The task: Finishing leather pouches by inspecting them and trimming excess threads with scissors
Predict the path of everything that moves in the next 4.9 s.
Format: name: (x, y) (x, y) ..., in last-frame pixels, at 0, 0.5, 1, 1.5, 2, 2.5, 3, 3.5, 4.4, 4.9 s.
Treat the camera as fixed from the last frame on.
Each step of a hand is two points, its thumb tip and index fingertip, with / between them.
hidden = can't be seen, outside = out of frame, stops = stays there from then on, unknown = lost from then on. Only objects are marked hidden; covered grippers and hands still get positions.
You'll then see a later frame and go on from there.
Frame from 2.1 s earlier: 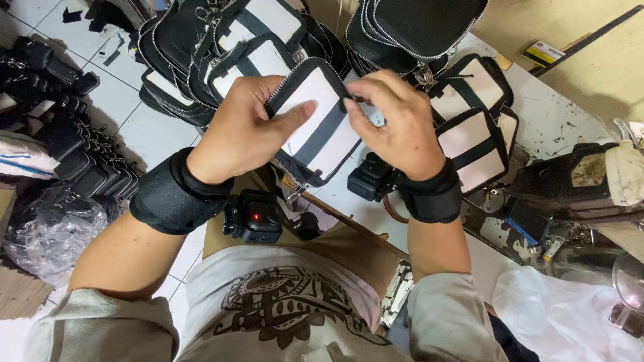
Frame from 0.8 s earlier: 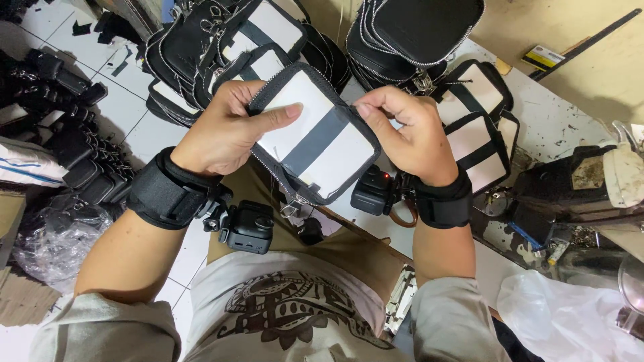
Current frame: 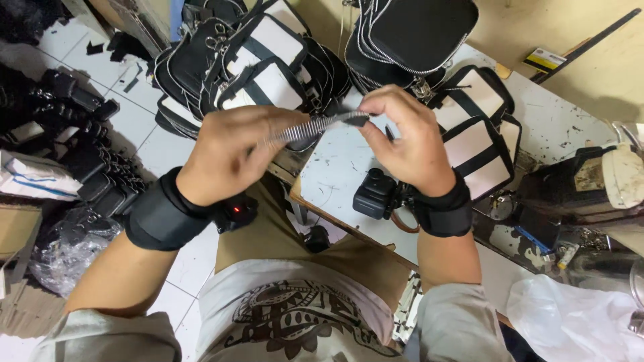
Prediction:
black leather zip pouch with white lining: (314, 127) (303, 113) (298, 148) (300, 158) (297, 161) (293, 162) (292, 160) (292, 159) (304, 149) (307, 108)
left hand: (286, 140)/(303, 122) (293, 166)/(316, 152) (290, 128)/(296, 119) (295, 132)/(291, 124) (297, 132)/(291, 127) (294, 131)/(289, 125) (293, 129)/(289, 125) (294, 129)/(288, 125) (296, 123)/(300, 121) (295, 132)/(290, 138)
right hand: (360, 119)/(363, 115) (375, 106)/(367, 120) (354, 123)/(348, 115) (345, 127)/(340, 133) (341, 131)/(342, 134) (340, 133)/(339, 132) (338, 134)/(336, 130) (338, 130)/(334, 130) (340, 126)/(337, 108) (344, 114)/(347, 98)

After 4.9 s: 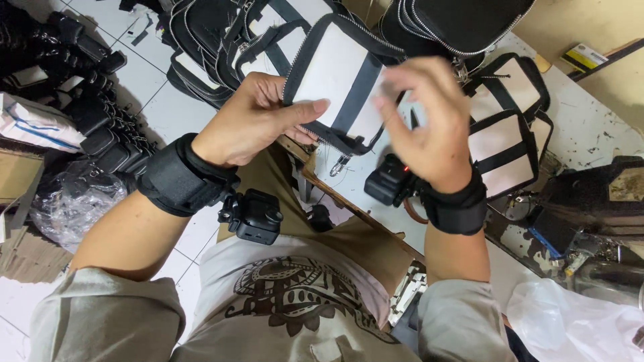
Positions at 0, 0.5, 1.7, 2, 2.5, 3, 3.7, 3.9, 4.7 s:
black leather zip pouch with white lining: (340, 83) (338, 76) (315, 84) (316, 83) (316, 63) (335, 59) (329, 76) (339, 65) (349, 35)
left hand: (325, 108)/(318, 115) (328, 98)/(317, 113) (327, 101)/(301, 140) (328, 101)/(311, 132) (305, 90)/(288, 116) (298, 85)/(303, 105) (279, 53)/(307, 96) (284, 68)/(287, 85) (243, 57)/(237, 50)
right hand: (380, 93)/(385, 76) (350, 121)/(351, 119) (337, 126)/(336, 121) (335, 130)/(331, 122) (376, 104)/(372, 95) (348, 128)/(356, 106) (380, 96)/(377, 80) (392, 93)/(389, 98) (400, 59)/(402, 55)

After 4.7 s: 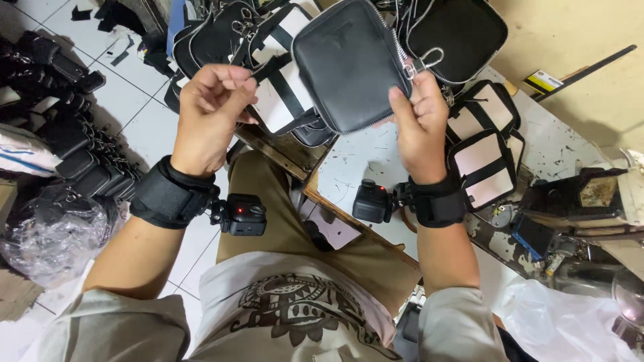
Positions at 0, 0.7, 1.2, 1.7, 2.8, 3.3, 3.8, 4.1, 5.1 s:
black leather zip pouch with white lining: (350, 66) (267, 35) (303, 92) (307, 150) (283, 170) (240, 98) (193, 35) (192, 31) (226, 36)
black leather zip pouch with white lining: (281, 96) (281, 96) (281, 96) (281, 96) (281, 96) (291, 92) (248, 27) (250, 22) (294, 34)
left hand: (253, 84)/(247, 77) (250, 109)/(244, 99) (273, 117)/(257, 104) (289, 140)/(271, 120) (282, 147)/(279, 136) (246, 86)/(243, 76) (203, 27)/(190, 23) (197, 23)/(180, 15) (283, 86)/(278, 60)
right hand: (395, 88)/(396, 85) (327, 94)/(338, 70) (424, 155)/(426, 141) (416, 174)/(418, 162) (409, 172)/(408, 157) (308, 140)/(298, 96) (273, 99)/(260, 38) (267, 87)/(255, 31) (472, 150)/(504, 124)

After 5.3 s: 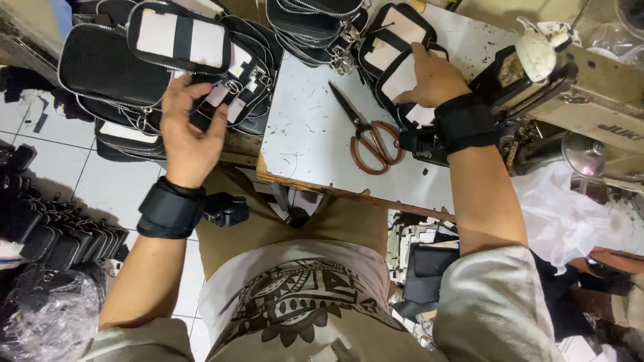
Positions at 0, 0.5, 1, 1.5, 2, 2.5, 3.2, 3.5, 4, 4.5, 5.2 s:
black leather zip pouch with white lining: (413, 85) (396, 78) (288, 53) (241, 66) (246, 119) (248, 131) (246, 142) (243, 146) (243, 150) stops
left hand: (222, 109)/(211, 88) (258, 121)/(255, 104) (245, 115)/(202, 70) (218, 104)/(217, 100) (228, 102)/(225, 94) (224, 112)/(223, 99) (218, 119)/(223, 106) (215, 124)/(221, 109) (217, 126)/(225, 110) (218, 129)/(217, 108) (212, 135)/(222, 117)
right hand: (394, 103)/(414, 52) (405, 62)/(412, 55) (328, 22)/(327, 11) (272, 50)/(279, 12) (266, 87)/(268, 80) (265, 94)/(255, 76) (268, 91)/(261, 93) (266, 105)/(258, 93) (263, 105)/(261, 105) stops

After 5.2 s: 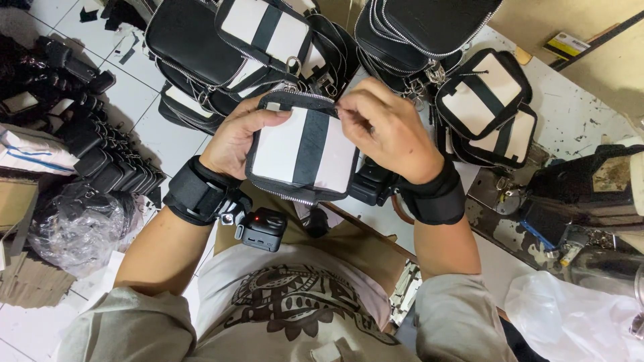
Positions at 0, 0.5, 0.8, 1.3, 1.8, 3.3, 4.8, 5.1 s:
left hand: (286, 122)/(300, 107) (288, 123)/(301, 110) (288, 121)/(300, 108) (286, 116)/(298, 103) (300, 120)/(307, 114) (303, 111)/(307, 116) stops
right hand: (345, 112)/(341, 108) (356, 108)/(349, 104) (349, 112)/(345, 106) (378, 95)/(374, 97) (328, 112)/(321, 110) (327, 111)/(322, 104) (330, 118)/(326, 118) (331, 120)/(327, 111)

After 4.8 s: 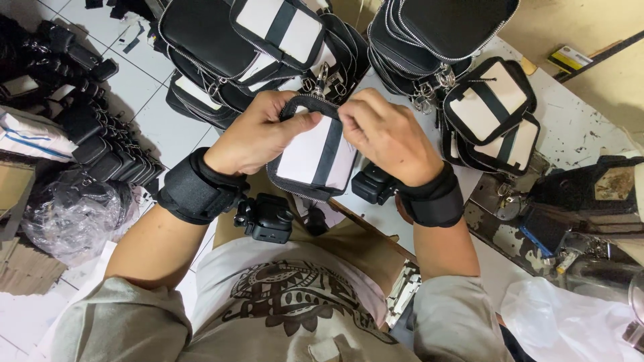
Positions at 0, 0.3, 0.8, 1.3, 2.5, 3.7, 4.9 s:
black leather zip pouch with white lining: (313, 147) (315, 148) (315, 148) (323, 119) (327, 143) (319, 148) (316, 150)
left hand: (325, 109)/(327, 114) (323, 112)/(326, 112) (321, 117)/(331, 114) (322, 91)/(330, 94) (319, 120)/(327, 102) (314, 117)/(321, 104) (315, 119)/(321, 108)
right hand: (346, 118)/(343, 118) (348, 120)/(346, 111) (340, 129)/(346, 99) (354, 107)/(363, 74) (360, 108)/(352, 95) (355, 114)/(351, 106) (360, 115)/(356, 115)

